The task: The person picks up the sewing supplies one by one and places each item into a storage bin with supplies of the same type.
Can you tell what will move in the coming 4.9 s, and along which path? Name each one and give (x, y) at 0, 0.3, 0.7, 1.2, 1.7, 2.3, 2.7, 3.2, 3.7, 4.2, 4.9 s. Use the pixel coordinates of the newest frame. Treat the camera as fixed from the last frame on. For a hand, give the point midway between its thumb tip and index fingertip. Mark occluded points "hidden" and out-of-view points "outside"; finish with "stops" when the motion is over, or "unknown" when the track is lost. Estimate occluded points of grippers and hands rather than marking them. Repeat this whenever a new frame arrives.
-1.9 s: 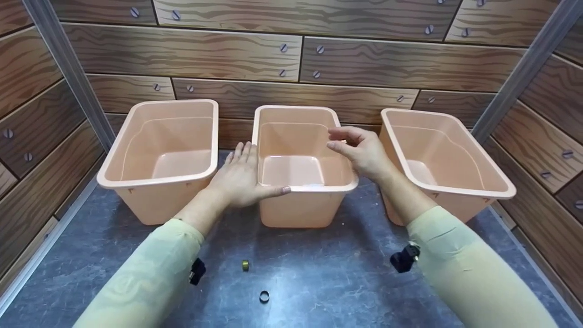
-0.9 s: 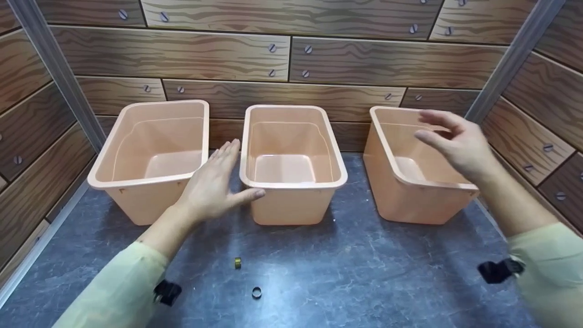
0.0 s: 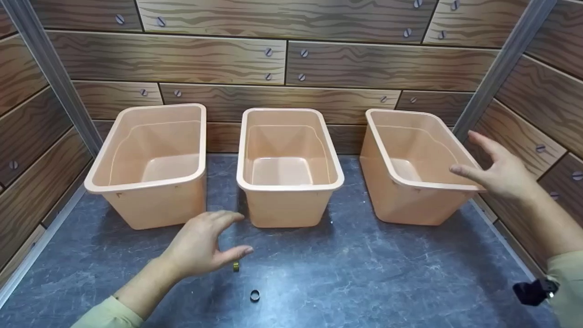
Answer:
left hand: (258, 235) (257, 246) (255, 252) (254, 258) (254, 263) (252, 268) (252, 267) (250, 265) (250, 267) (249, 266) (250, 262)
right hand: (463, 155) (461, 167) (467, 171) stops

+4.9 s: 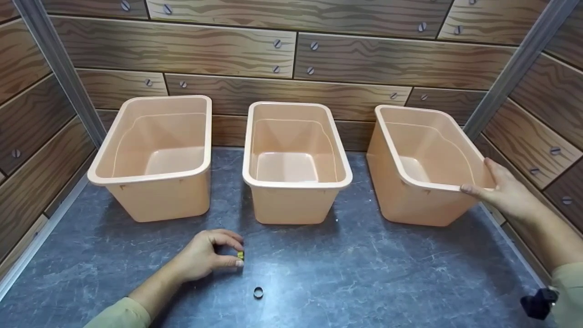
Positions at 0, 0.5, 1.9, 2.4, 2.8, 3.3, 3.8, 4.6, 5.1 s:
gold thimble ring: (240, 255) (250, 254) (333, 196) (371, 170) (384, 166) (393, 166) (410, 160) (424, 164) (419, 169)
left hand: (254, 259) (263, 256) (344, 202) (380, 178) (392, 173) (400, 172) (416, 167) (430, 171) (425, 176)

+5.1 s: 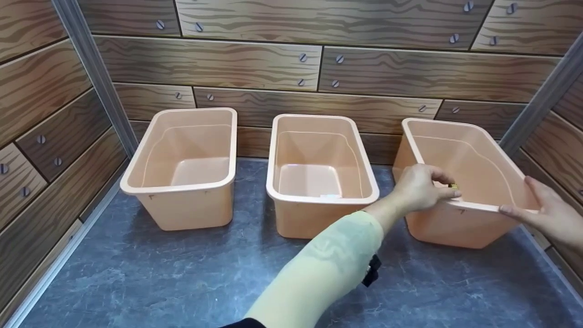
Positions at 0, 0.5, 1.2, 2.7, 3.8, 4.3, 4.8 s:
left hand: (460, 194) (460, 194) (460, 192) (391, 216) (332, 260) (316, 269) (304, 286)

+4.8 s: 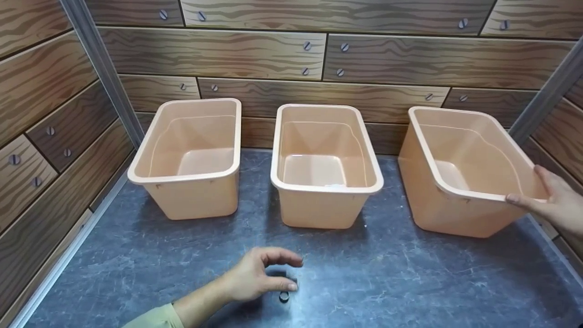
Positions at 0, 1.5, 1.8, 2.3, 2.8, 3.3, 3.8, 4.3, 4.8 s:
left hand: (308, 273) (302, 297) stops

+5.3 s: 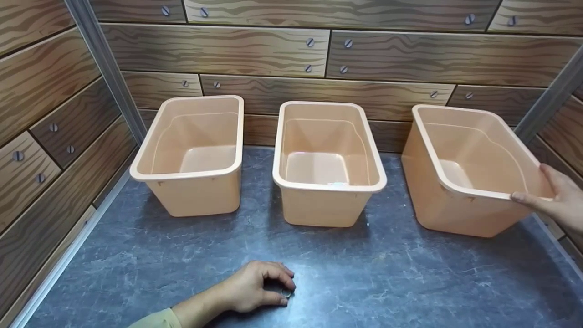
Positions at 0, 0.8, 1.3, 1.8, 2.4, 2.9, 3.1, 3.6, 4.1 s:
dark metal thimble ring: (286, 293) (289, 292) (298, 287) (311, 269) (339, 247) (366, 223) (375, 214) (391, 196) (413, 184)
left hand: (301, 296) (305, 292) (315, 285) (328, 269) (354, 249) (380, 226) (389, 216) (406, 199) (426, 186)

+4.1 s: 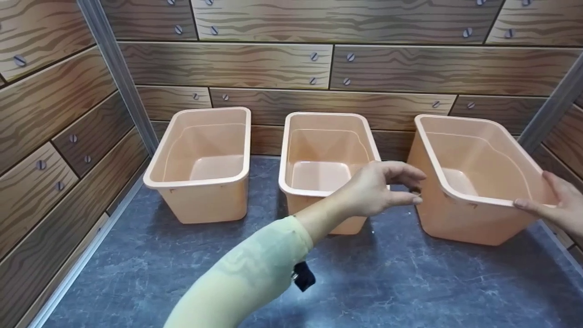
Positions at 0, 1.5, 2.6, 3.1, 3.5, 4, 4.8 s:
dark metal thimble ring: (414, 191) (437, 175) (458, 179) (460, 182) (461, 183) hidden hidden
left hand: (428, 193) (451, 178) (470, 182) (472, 183) (471, 185) (473, 185) (456, 169)

